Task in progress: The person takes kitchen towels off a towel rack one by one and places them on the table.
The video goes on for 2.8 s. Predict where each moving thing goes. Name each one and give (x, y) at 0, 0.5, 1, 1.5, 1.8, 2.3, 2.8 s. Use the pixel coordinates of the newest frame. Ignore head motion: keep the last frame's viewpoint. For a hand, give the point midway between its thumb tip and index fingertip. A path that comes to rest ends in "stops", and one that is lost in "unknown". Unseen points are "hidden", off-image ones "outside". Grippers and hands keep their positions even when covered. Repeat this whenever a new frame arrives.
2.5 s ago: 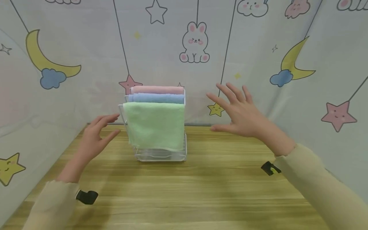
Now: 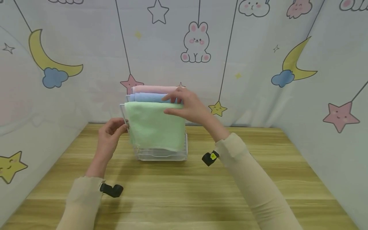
light green towel: (157, 126) (157, 126) (158, 124) (159, 124) (160, 124) (162, 115) (165, 69)
right hand: (161, 107) (162, 108) (161, 105) (161, 105) (160, 104) (159, 91) (167, 39)

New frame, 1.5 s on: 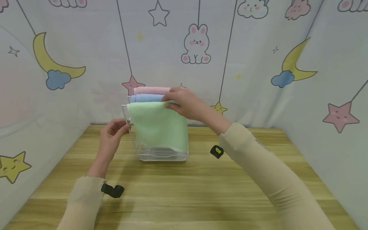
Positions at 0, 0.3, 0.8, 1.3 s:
light green towel: (160, 125) (161, 124) (163, 116) (165, 71)
right hand: (162, 106) (161, 105) (159, 92) (167, 41)

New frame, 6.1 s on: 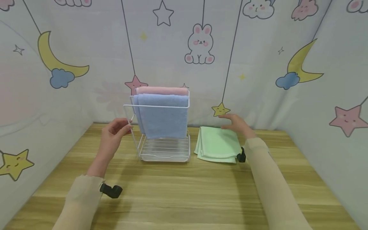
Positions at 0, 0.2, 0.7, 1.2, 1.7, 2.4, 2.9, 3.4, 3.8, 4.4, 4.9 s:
left hand: (129, 124) (129, 124) (129, 124) (129, 124) (129, 124) (129, 126) (131, 131) (135, 142) (136, 144) (136, 146) (136, 148)
right hand: (216, 122) (217, 120) (218, 112) (217, 99) (205, 84) (171, 91) (167, 100) (167, 100) (167, 100) (166, 100) (164, 100)

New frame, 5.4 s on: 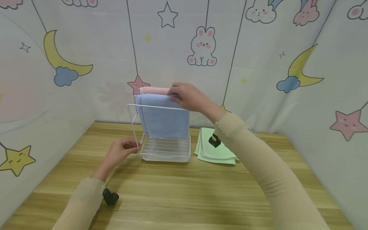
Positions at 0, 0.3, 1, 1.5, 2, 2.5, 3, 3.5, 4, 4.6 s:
light blue towel: (164, 116) (165, 116) (166, 116) (166, 116) (165, 113) (163, 102) (162, 91) (163, 90) (165, 88) (175, 67)
right hand: (166, 99) (168, 98) (168, 98) (168, 97) (167, 93) (166, 80) (167, 67) (170, 65) (174, 64) (184, 39)

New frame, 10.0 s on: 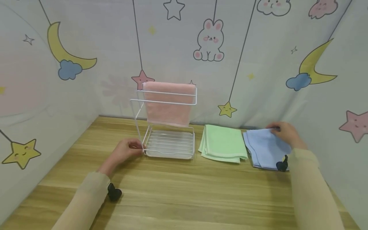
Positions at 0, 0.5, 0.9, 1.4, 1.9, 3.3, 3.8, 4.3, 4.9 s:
right hand: (264, 129) (263, 127) (262, 121) (254, 104) (232, 81) (168, 84) (171, 87) stops

